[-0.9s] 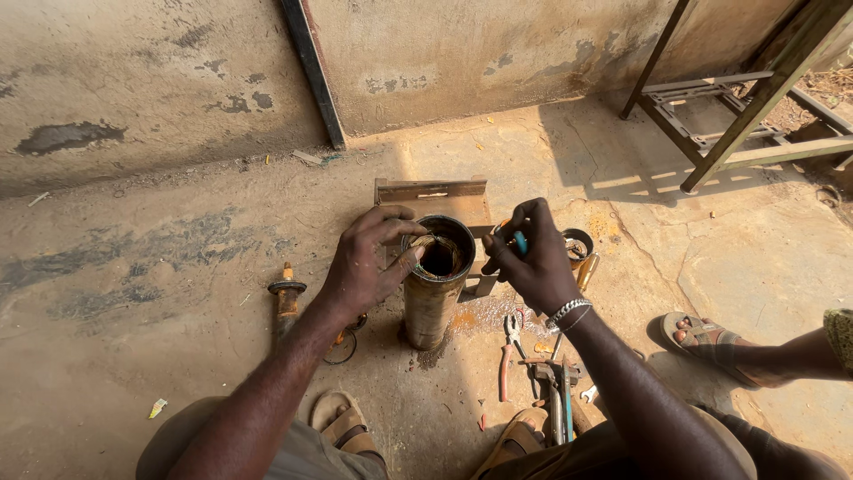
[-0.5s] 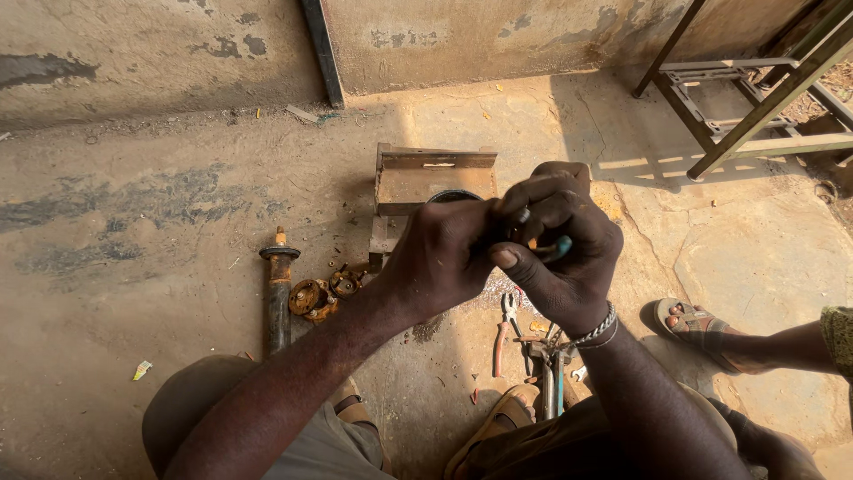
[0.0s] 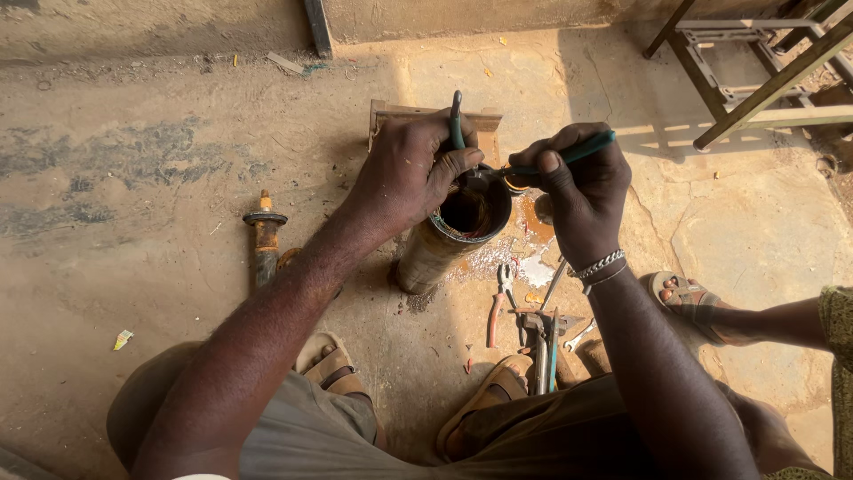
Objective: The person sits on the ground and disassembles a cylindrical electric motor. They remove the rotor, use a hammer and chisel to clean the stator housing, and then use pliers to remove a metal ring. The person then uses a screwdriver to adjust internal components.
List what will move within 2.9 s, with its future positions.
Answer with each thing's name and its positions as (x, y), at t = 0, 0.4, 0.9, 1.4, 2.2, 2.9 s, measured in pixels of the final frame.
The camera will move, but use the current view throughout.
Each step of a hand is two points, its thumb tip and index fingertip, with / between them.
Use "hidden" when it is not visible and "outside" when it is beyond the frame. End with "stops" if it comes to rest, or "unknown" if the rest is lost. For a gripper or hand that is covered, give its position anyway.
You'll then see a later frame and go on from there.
teal-handled pliers: (490, 165) (485, 171) (501, 162) (482, 159) (598, 210) (513, 208)
left hand: (481, 155)/(470, 148) (480, 157)/(467, 147) (495, 162)/(480, 145) (477, 157)/(468, 110) (456, 201)/(457, 180) (446, 203)/(439, 199)
right hand: (546, 155)/(558, 145) (537, 152)/(551, 141) (525, 154)/(539, 146) (496, 151)/(454, 71) (598, 143)/(610, 142) (485, 203)/(487, 188)

